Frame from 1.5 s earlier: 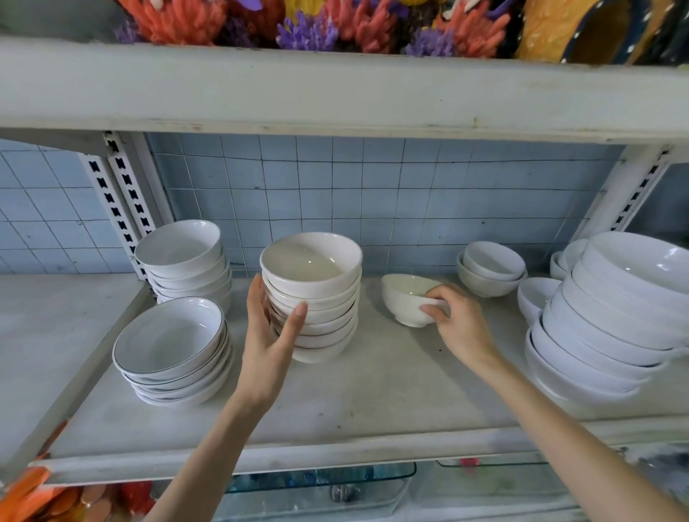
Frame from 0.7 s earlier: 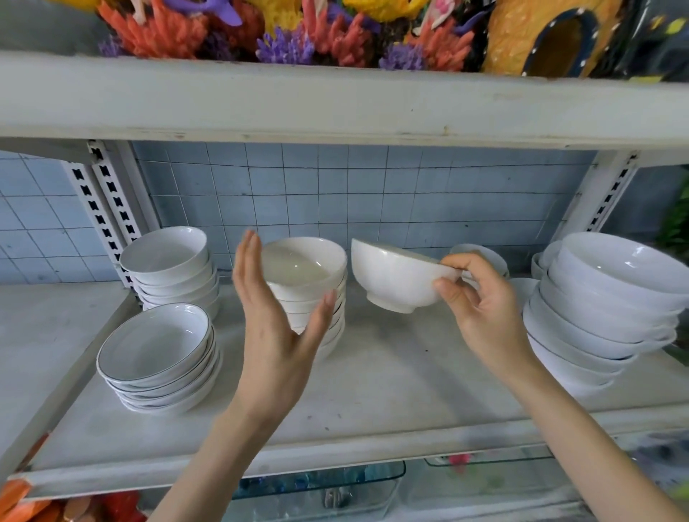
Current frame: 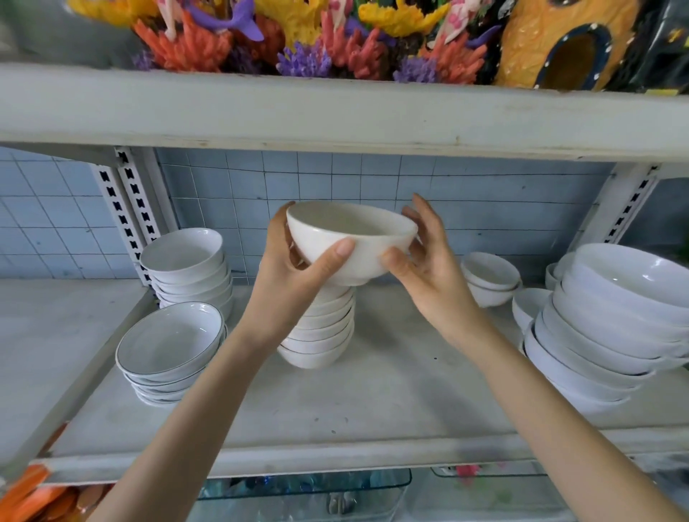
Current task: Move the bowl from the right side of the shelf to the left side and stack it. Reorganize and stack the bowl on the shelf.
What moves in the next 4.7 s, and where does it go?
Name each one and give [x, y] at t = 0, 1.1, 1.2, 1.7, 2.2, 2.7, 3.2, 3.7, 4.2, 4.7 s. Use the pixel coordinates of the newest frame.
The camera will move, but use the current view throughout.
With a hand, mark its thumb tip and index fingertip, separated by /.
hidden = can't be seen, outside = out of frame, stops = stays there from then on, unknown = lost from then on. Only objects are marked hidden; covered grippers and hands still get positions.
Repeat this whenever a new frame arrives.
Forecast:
cream footed bowl: [351, 240] [312, 250] stops
left hand: [349, 246]/[317, 205] [311, 267]/[286, 233] [309, 269]/[286, 237] [303, 267]/[288, 244] [286, 259]/[278, 238] [280, 303]/[254, 265] [302, 365]/[279, 328] [413, 412]/[387, 351] [615, 426]/[527, 339] [565, 381]/[486, 324]
right hand: [376, 249]/[404, 200] [327, 271]/[343, 225] [320, 274]/[339, 230] [326, 279]/[345, 231] [323, 277]/[335, 242] [337, 304]/[341, 270] [376, 348]/[400, 318] [512, 392]/[518, 361] outside [647, 352]/[648, 338]

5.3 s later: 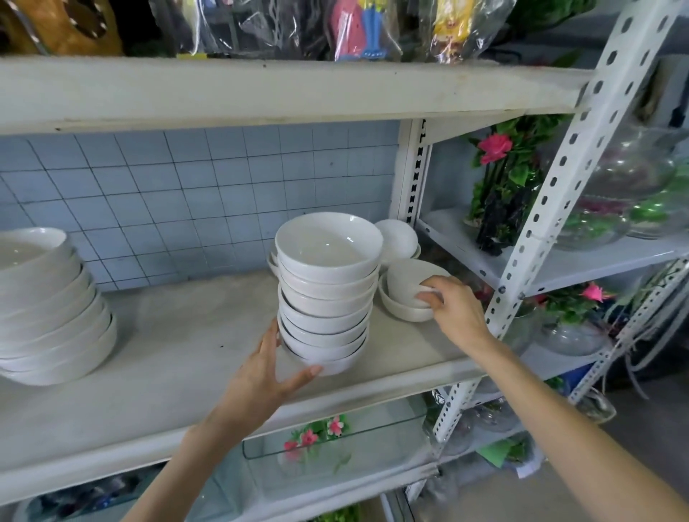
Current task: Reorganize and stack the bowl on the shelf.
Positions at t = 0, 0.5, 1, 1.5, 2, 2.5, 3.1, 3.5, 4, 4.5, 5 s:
small deep white bowl: [416, 283] [457, 285] [425, 406] [171, 471] [49, 416] [94, 365] [105, 372] [111, 372] [118, 370] [123, 369] [126, 370]
small deep white bowl: [283, 251] [283, 251] [283, 251] [283, 251] [283, 251] [283, 251] [283, 251] [283, 251] [294, 246] [262, 252] [205, 277]
cream footed bowl: [272, 266] [272, 266] [272, 266] [272, 266] [272, 266] [272, 266] [272, 266] [272, 266] [253, 265] [194, 276] [75, 306]
left hand: [324, 367]/[287, 310] [324, 371]/[280, 321] [411, 475]/[334, 362] outside/[173, 406] [109, 456]/[70, 371] [134, 400]/[104, 333] [130, 413]/[117, 344] [140, 414]/[102, 346] [127, 420]/[119, 341] [139, 416]/[114, 345] [141, 416]/[112, 346]
right hand: [423, 292]/[419, 288] [471, 289]/[463, 283] [443, 401]/[429, 394] [217, 480]/[212, 472] [37, 470]/[129, 358] [85, 405]/[146, 332] [88, 414]/[155, 343] [170, 294]/[207, 271] [274, 267]/[283, 256] [246, 275]/[254, 264] [198, 296]/[209, 295]

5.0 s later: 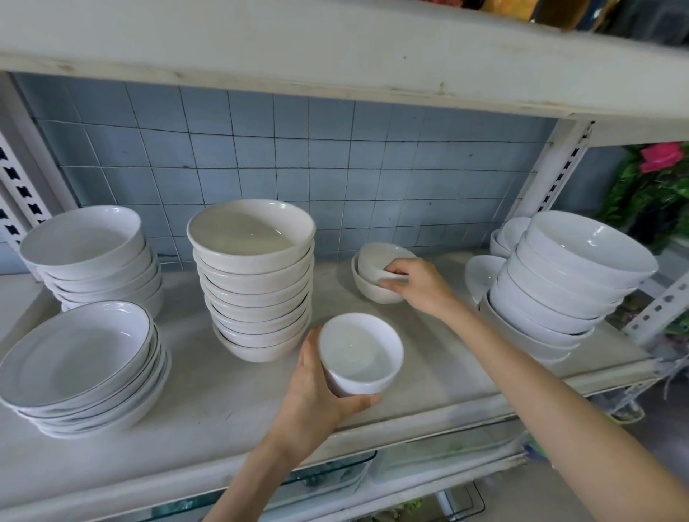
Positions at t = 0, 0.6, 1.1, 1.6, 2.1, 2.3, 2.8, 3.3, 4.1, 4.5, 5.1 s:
small deep white bowl: [361, 353] [360, 352] [360, 356] [356, 381] [355, 385] [367, 385] stops
small deep white bowl: [384, 263] [382, 253] [374, 293] [364, 336] stops
cream footed bowl: [377, 288] [410, 290] [410, 290] [410, 290] [410, 290] [410, 290] [391, 279] [388, 282] [408, 239] [336, 208] [249, 201]
left hand: [378, 400]/[342, 327] [384, 402]/[341, 324] [383, 400]/[341, 327] [385, 399]/[340, 324] [382, 380]/[340, 315] [375, 373]/[334, 314] [363, 379]/[322, 320] [367, 382]/[327, 320] [390, 300]/[341, 221] [344, 227]/[268, 159] [246, 222]/[181, 159]
right hand: [377, 281]/[383, 280] [394, 250]/[394, 253] [394, 308]/[390, 304] [381, 361]/[379, 364] [377, 373]/[366, 333] [389, 379]/[389, 304] [394, 307]/[391, 281] [400, 296]/[396, 291] [425, 256]/[425, 247] [366, 230]/[364, 212] [281, 219]/[274, 200]

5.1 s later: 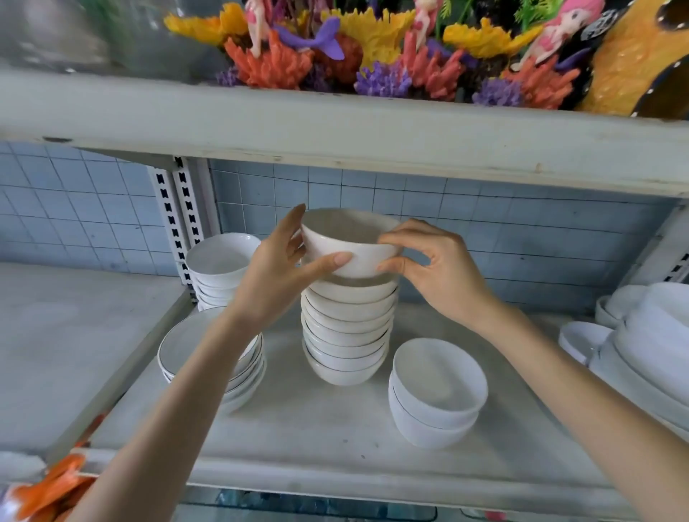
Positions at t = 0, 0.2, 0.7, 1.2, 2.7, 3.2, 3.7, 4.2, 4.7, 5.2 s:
cream footed bowl: [353, 242] [350, 250] stops
tall stack of white bowls: [651, 361] [651, 361] [651, 361] [651, 361] [651, 361] [651, 361] outside outside outside [626, 351]
left hand: [350, 259]/[306, 205] [349, 271]/[308, 215] [344, 273]/[324, 236] [340, 263]/[325, 244] [465, 415]/[439, 344] [683, 498]/[598, 394] outside/[605, 375] outside/[683, 385] outside/[637, 376] [643, 442]/[556, 351]
right hand: [377, 259]/[373, 243] [375, 268]/[368, 253] [379, 274]/[371, 272] [376, 271]/[371, 272] outside outside outside outside [684, 419]/[682, 349] [617, 392]/[601, 333]

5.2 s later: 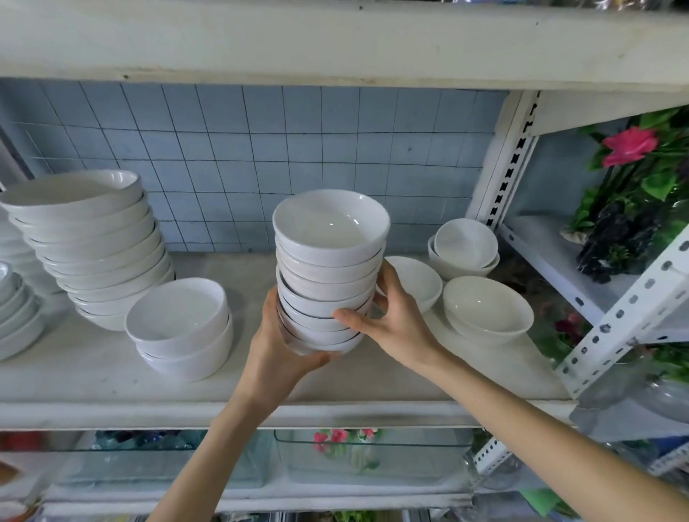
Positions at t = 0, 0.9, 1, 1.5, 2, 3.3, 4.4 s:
tall stack of white bowls: [327, 272] [308, 256] stops
shallow white bowl: [416, 283] [416, 283] [416, 283] [416, 283] [416, 283] [396, 291] [415, 334]
cream footed bowl: [487, 309] [487, 309] [487, 309] [487, 309] [487, 309] [504, 324] [435, 298]
left hand: [345, 356]/[298, 280] [319, 331]/[277, 270] [320, 331]/[279, 270] [320, 325]/[273, 266] [307, 327]/[268, 285] [387, 301]/[375, 282] [439, 358]/[397, 301]
right hand: [335, 312]/[362, 261] [313, 289]/[338, 241] [314, 290]/[338, 239] [317, 293]/[338, 240] [344, 295]/[358, 251] [519, 341]/[524, 343] [455, 312]/[457, 307]

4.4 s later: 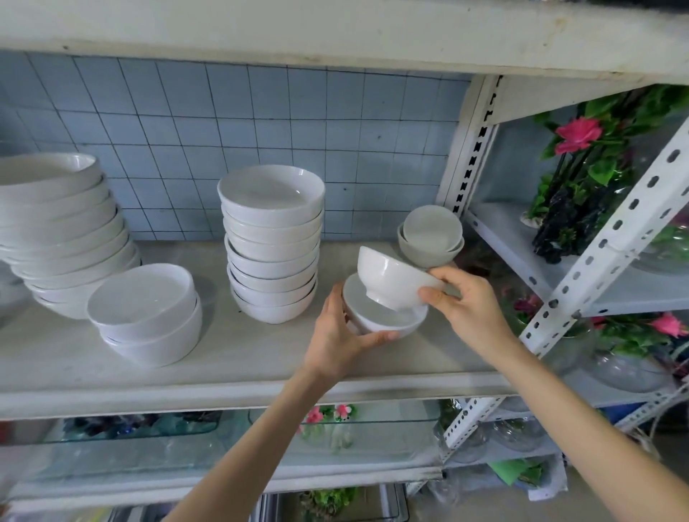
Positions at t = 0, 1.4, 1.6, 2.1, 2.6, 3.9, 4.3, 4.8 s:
shallow white bowl: [383, 315] [376, 329] [377, 328] [392, 328] [396, 330] stops
cream footed bowl: [398, 279] [384, 292] [385, 290] [385, 290] [385, 291] [395, 289] [395, 289] hidden
small deep white bowl: [433, 228] [433, 228] [433, 228] [433, 228] [432, 228] [442, 202] [453, 240] [379, 311]
left hand: [401, 334]/[363, 282] [393, 335]/[361, 280] [395, 335]/[361, 278] [394, 326]/[349, 269] [389, 325]/[348, 271] [392, 317]/[340, 261] [447, 275]/[382, 221] [388, 319]/[361, 281]
right hand: [416, 291]/[417, 286] [405, 312]/[404, 318] [402, 316]/[400, 320] [438, 257]/[430, 251] [438, 255]/[429, 257] [467, 193]/[458, 194] [490, 226]/[485, 226] [454, 291]/[390, 230]

